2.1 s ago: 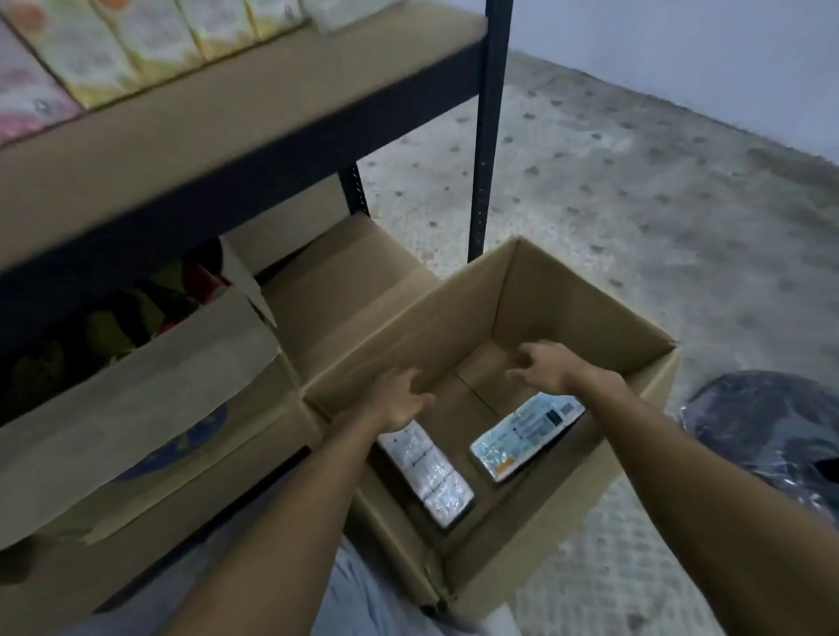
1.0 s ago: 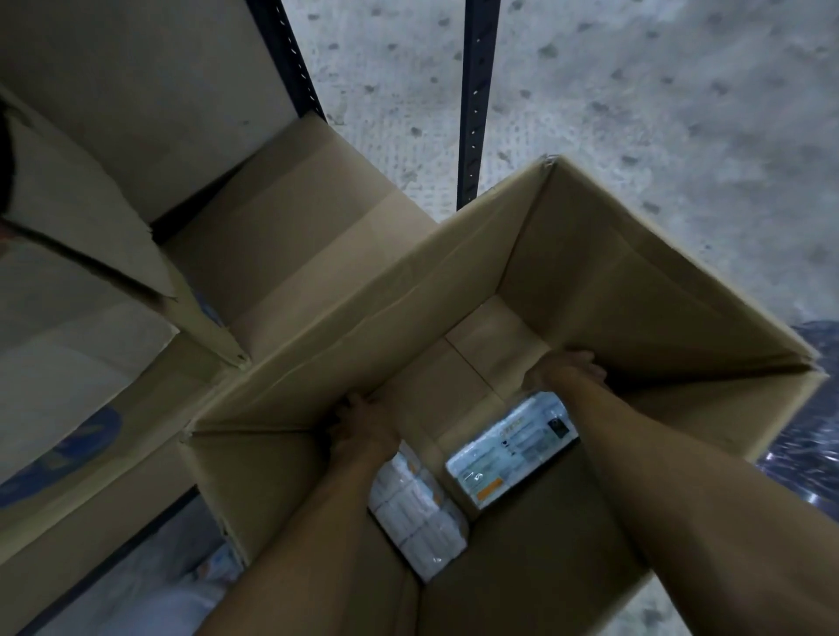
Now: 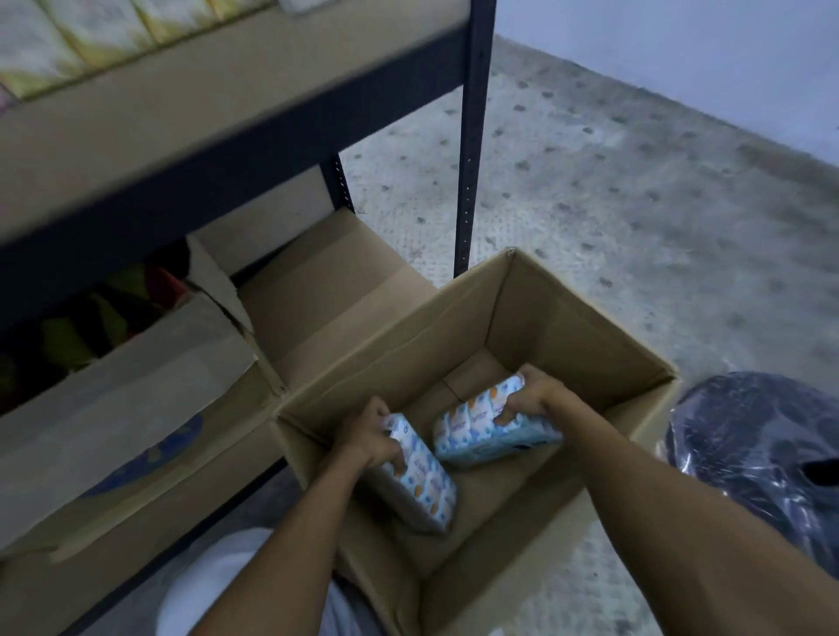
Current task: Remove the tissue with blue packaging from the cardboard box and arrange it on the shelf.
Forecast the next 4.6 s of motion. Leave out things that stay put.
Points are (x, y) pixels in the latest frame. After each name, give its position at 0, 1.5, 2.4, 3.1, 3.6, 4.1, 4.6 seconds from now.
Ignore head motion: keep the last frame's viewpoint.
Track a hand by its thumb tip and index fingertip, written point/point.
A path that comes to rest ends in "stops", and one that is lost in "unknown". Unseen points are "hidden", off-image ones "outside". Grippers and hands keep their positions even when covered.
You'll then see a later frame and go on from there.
long blue tissue multipack: (412, 472) hidden outside outside outside outside outside
long blue tissue multipack: (496, 424) hidden (59, 28) (9, 22) (128, 39) (180, 23) (175, 24)

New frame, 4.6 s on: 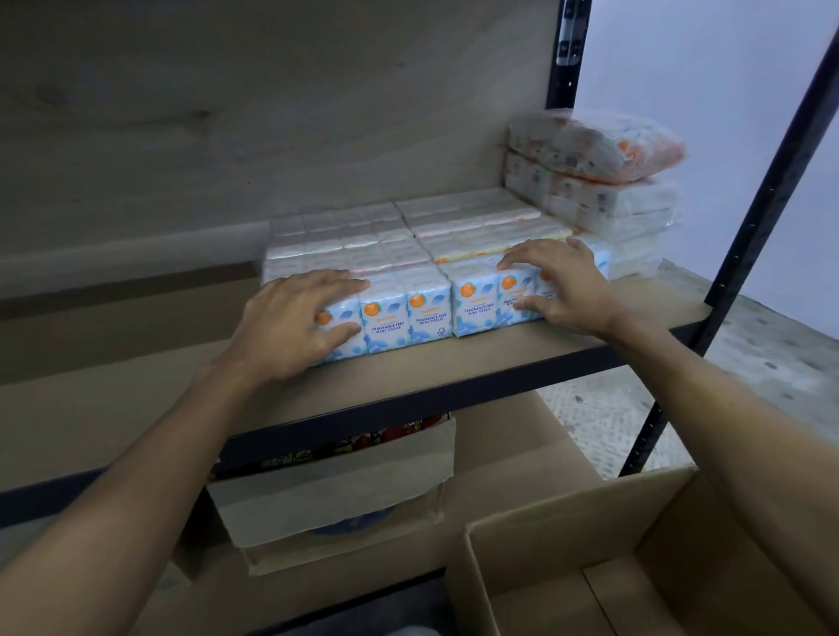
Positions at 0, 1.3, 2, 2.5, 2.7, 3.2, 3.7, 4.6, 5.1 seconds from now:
left hand: (355, 320)/(363, 276) (359, 320)/(364, 271) (341, 331)/(341, 276) (253, 476)/(256, 405) (231, 583)/(237, 510) outside/(255, 624) outside outside outside
right hand: (515, 305)/(503, 266) (510, 305)/(500, 248) (457, 316)/(453, 263) (293, 480)/(297, 417) (256, 583)/(272, 514) outside/(318, 610) outside outside outside

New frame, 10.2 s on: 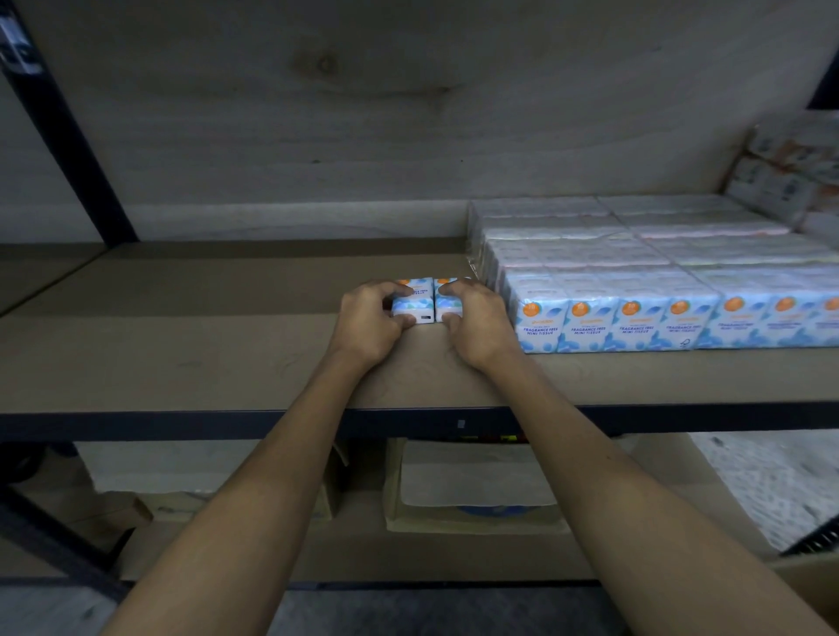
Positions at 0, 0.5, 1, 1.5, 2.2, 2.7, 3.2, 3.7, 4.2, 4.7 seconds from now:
small blue pocket tissue packet: outside outside outside outside outside outside outside outside outside (432, 605)
small blue pocket tissue packet: outside outside outside outside outside outside outside outside outside (482, 603)
left hand: (411, 315)/(407, 288) (413, 316)/(408, 288) (416, 343)/(411, 310) (430, 494)/(431, 455) outside/(425, 635) outside outside outside outside (434, 599)/(416, 547)
right hand: (447, 309)/(445, 278) (447, 309)/(444, 278) (448, 345)/(444, 306) (462, 487)/(452, 442) outside outside outside outside outside (483, 594)/(482, 547)

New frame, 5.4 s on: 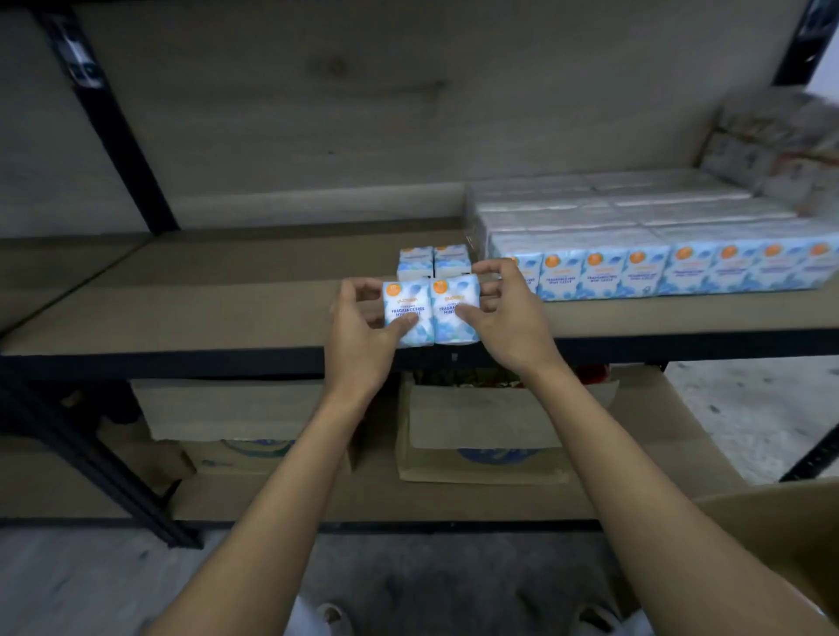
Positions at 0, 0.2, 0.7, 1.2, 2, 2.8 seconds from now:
small blue pocket tissue packet: (408, 312) (412, 302) (414, 305) (416, 295) (417, 285) (415, 283)
small blue pocket tissue packet: (456, 309) (455, 300) (459, 304) (456, 293) (455, 284) (455, 281)
left hand: (417, 312)/(384, 287) (420, 299)/(399, 292) (425, 319)/(419, 295) (425, 308)/(418, 286) (426, 299)/(419, 278) (425, 298)/(420, 276)
right hand: (457, 304)/(473, 267) (457, 294)/(470, 266) (447, 313)/(457, 287) (449, 309)/(448, 283) (448, 299)/(448, 275) (450, 299)/(448, 274)

